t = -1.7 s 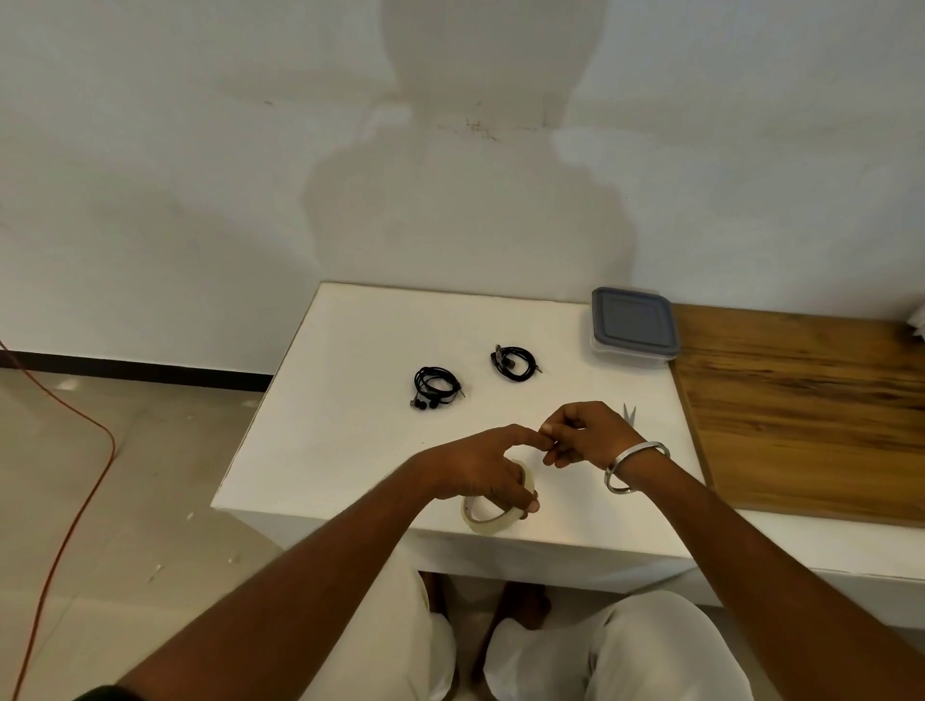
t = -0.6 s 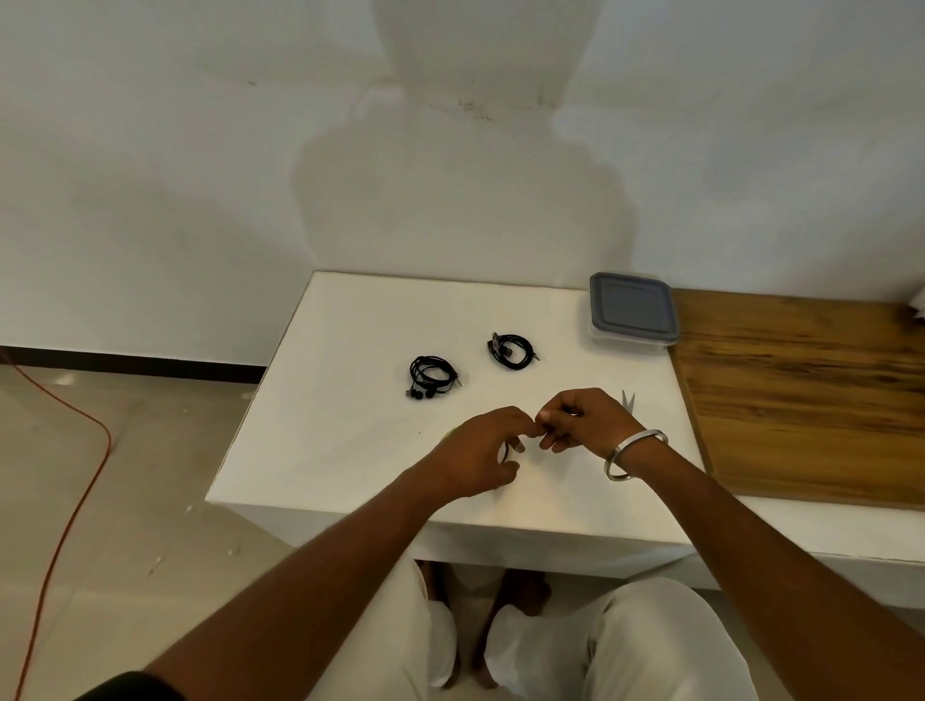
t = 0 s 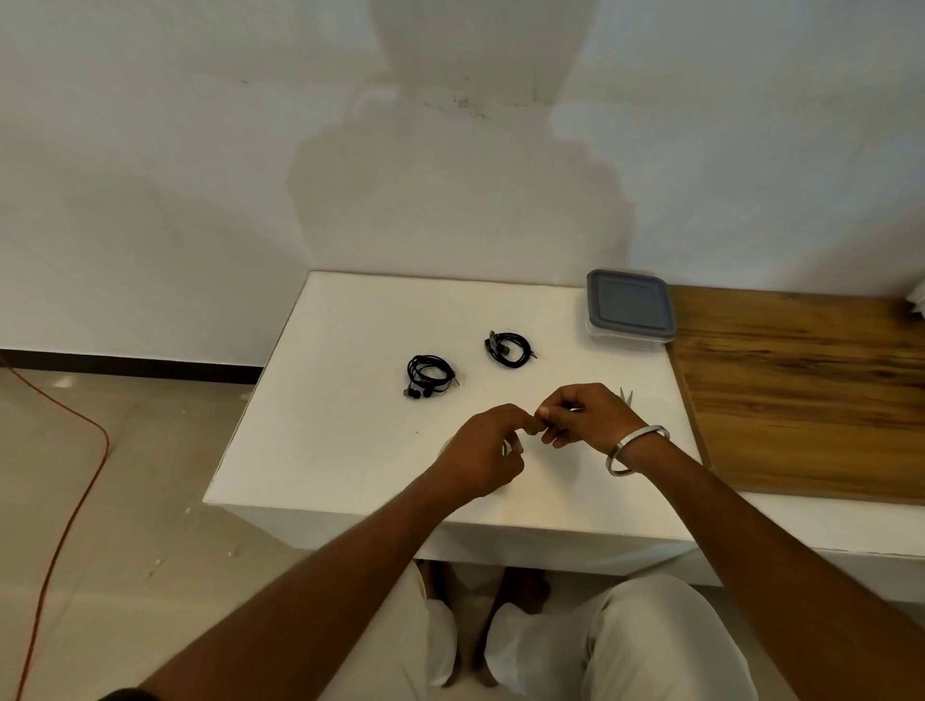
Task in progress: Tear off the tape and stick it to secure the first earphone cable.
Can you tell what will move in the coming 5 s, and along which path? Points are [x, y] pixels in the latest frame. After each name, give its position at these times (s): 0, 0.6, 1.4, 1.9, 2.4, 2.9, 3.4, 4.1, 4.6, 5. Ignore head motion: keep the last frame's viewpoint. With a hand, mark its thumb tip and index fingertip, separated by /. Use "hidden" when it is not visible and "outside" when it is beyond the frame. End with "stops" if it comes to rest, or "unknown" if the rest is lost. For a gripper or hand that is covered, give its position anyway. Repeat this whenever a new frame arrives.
roll of clear tape: [484, 455] [483, 479] [491, 480] [495, 486] [500, 489] [499, 491] [499, 491] [500, 499] [497, 500] [518, 497]
red-handled scissors: [627, 403] [627, 403] [627, 403] [623, 426] [618, 448] [572, 482] [564, 480] [555, 481] [614, 438] [603, 450]
left hand: [515, 456]/[540, 432] [515, 458]/[539, 425] [508, 439]/[531, 404] [517, 444]/[536, 407] [521, 448]/[542, 408] [515, 448]/[544, 412] [518, 451]/[549, 422] [521, 461]/[558, 429] [521, 464]/[552, 416] [540, 448]/[552, 395]
right hand: [542, 411]/[538, 416] [539, 401]/[536, 408] [611, 457]/[626, 438] [616, 428]/[652, 426] [618, 455]/[645, 475] [584, 513]/[585, 516] [573, 500]/[594, 506] [566, 493]/[595, 498] [618, 447]/[645, 445] [580, 444]/[580, 421]

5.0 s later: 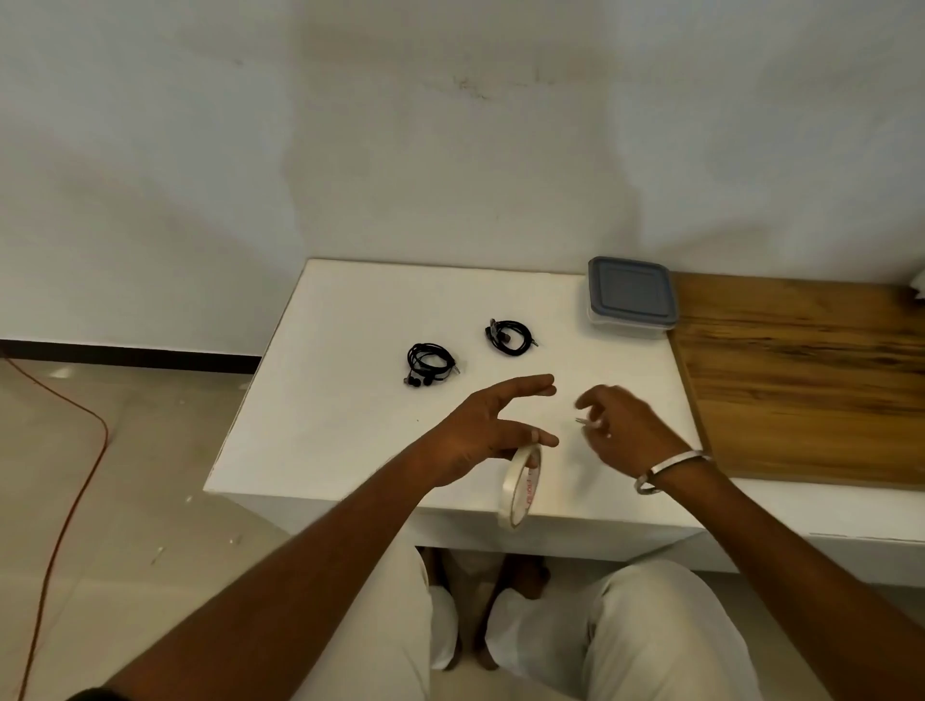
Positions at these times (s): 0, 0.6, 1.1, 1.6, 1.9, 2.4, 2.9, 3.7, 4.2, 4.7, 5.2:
roll of clear tape: [520, 484] [528, 448] [565, 464] [587, 463] [564, 454] [532, 441] [554, 421] [547, 423] [534, 441] stops
left hand: [543, 436]/[554, 382] [523, 407]/[511, 356] [529, 414]/[523, 352] [531, 422]/[529, 360] [525, 420]/[514, 369] [524, 410]/[505, 372] [523, 400]/[502, 366] [487, 418]/[469, 373] [442, 399]/[453, 357] [433, 404]/[461, 372] [432, 406]/[457, 397]
right hand: [582, 431]/[582, 408] [542, 427]/[533, 423] [547, 435]/[531, 436] [546, 440]/[533, 440] [539, 437]/[524, 429] [529, 411]/[524, 407] [537, 402]/[525, 401] [554, 403]/[551, 402] [539, 419]/[537, 381] [461, 356]/[457, 367] [480, 360]/[477, 365]

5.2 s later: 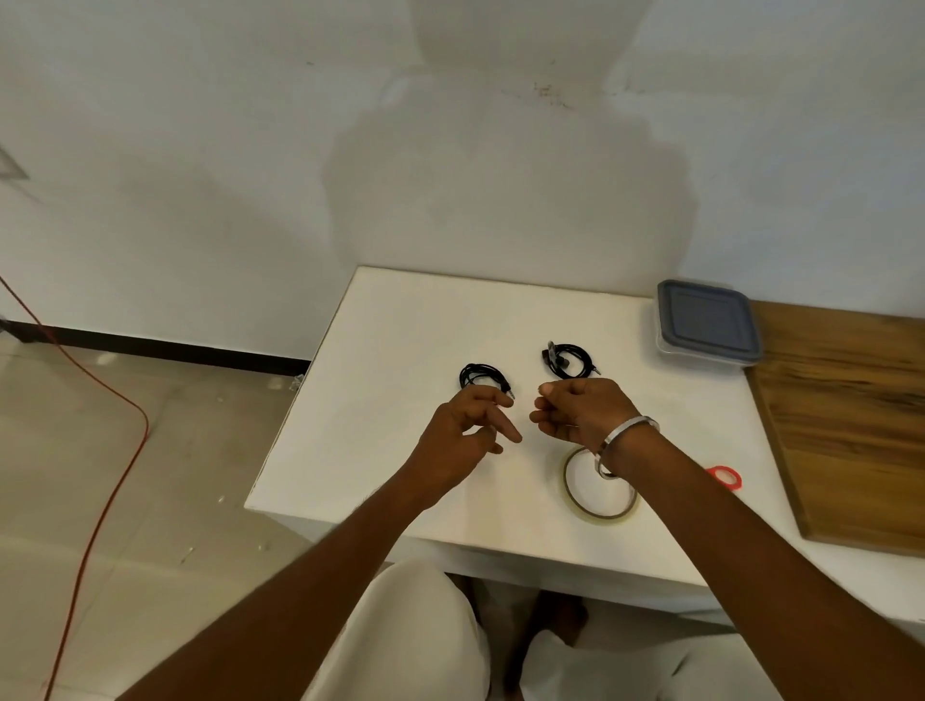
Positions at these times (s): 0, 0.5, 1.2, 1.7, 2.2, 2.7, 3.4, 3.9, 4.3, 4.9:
coiled black earphones: [484, 382] [491, 379] [485, 376] [506, 396] [534, 404] [540, 426] [537, 442] [543, 453] [538, 451] [538, 463]
left hand: [488, 437]/[520, 431] [514, 379]/[480, 380] [479, 398]/[477, 390] [503, 376]/[509, 393] [528, 379]/[548, 390] [530, 403]/[554, 402] [528, 420]/[548, 421] [535, 427]/[560, 431] [530, 425]/[557, 426] [533, 437]/[558, 446]
right hand: [543, 389]/[538, 395] [565, 392]/[561, 396] [575, 392]/[572, 394] [562, 390]/[562, 387] [565, 395]/[566, 389] [559, 416]/[561, 395] [561, 433]/[564, 431] [571, 441]/[559, 439] [563, 449]/[556, 451] [554, 448]/[554, 441]

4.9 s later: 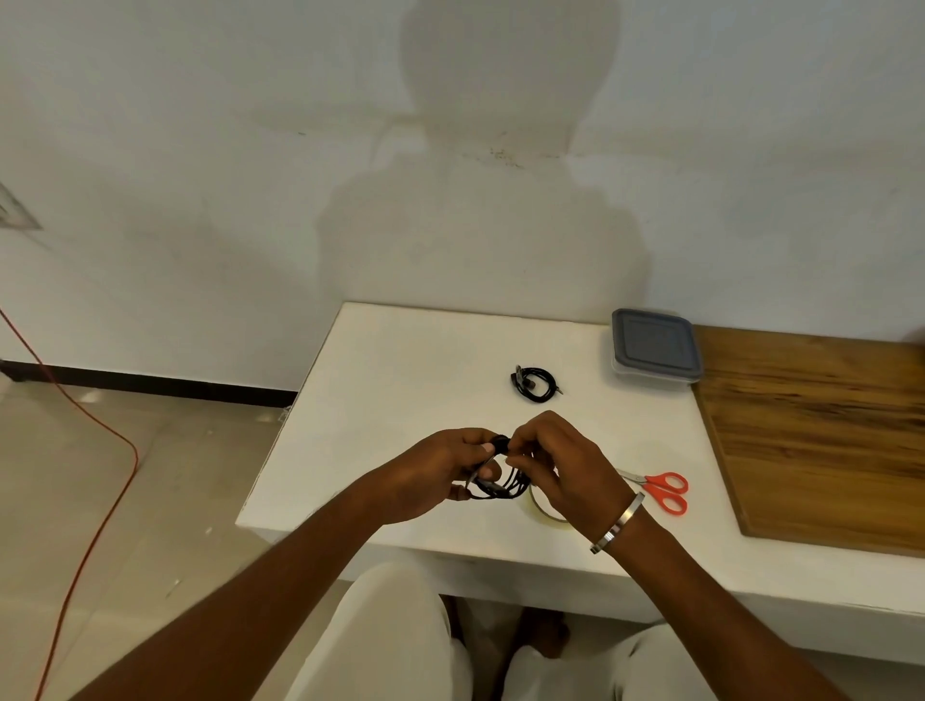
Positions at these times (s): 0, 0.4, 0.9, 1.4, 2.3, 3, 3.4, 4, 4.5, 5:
coiled black earphones: [500, 468] [498, 477] [493, 490] [495, 494] [490, 498] [492, 455] [491, 466] [483, 470] [489, 484] [502, 490]
left hand: [495, 445]/[516, 452] [496, 453]/[514, 462] [499, 471]/[509, 479] [505, 487]/[505, 492] [499, 470]/[498, 494] [491, 437]/[485, 450] [492, 441]/[489, 456] [486, 443]/[491, 465] [490, 453]/[497, 480] [492, 459]/[493, 462]
right hand: [513, 455]/[514, 449] [507, 458]/[511, 451] [503, 472]/[501, 465] [504, 481]/[500, 471] [513, 491]/[505, 479] [504, 455]/[502, 445] [504, 457]/[505, 446] [504, 456]/[495, 457] [488, 458]/[486, 443] [494, 468]/[497, 462]

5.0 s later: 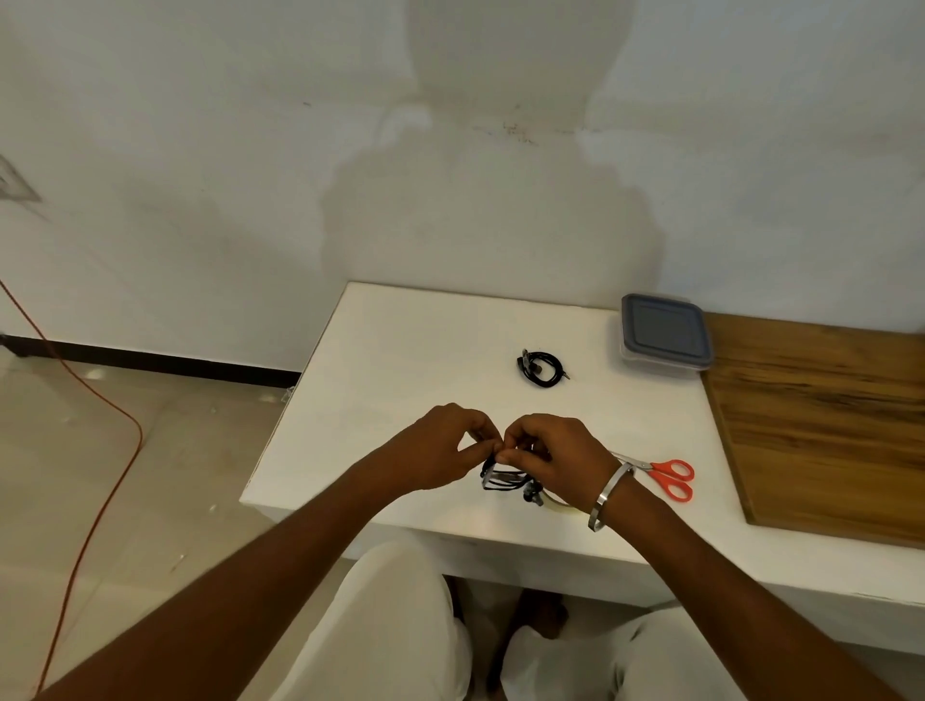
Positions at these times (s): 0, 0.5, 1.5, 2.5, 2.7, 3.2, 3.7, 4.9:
coiled black earphones: [507, 473] [512, 465] [507, 452] [495, 459] [493, 469] [497, 466] [486, 452] [498, 464]
left hand: [498, 442]/[499, 445] [496, 430]/[502, 434] [490, 420]/[499, 424] [491, 436]/[495, 455] [485, 453]/[488, 438] [492, 447]/[500, 450] [485, 432]/[493, 440] [514, 474]/[513, 453]
right hand: [500, 451]/[503, 445] [501, 444]/[510, 442] [505, 428]/[510, 428] [496, 443]/[499, 440] [494, 446]/[495, 445] [500, 439]/[506, 431] [509, 451]/[493, 426] [502, 427]/[508, 423]

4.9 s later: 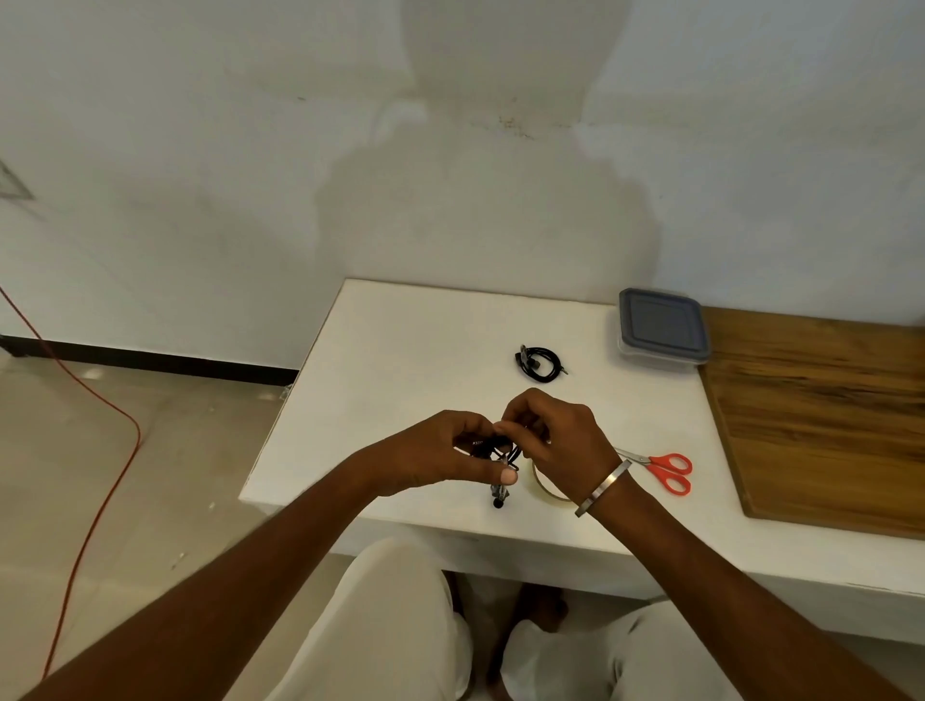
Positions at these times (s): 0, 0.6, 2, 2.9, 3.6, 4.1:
coiled black earphones: [497, 460] [501, 465] [450, 429] [466, 427] [475, 425] [480, 426]
left hand: [513, 470]/[512, 449] [509, 462]/[503, 448] [429, 401]/[430, 398] [457, 399]/[461, 398] [465, 397]/[469, 398] [473, 401]/[477, 402]
right hand: [501, 422]/[507, 419] [498, 418]/[508, 419] [491, 520]/[467, 528] [482, 562]/[465, 547] [481, 580]/[446, 554] [467, 465]/[509, 488]

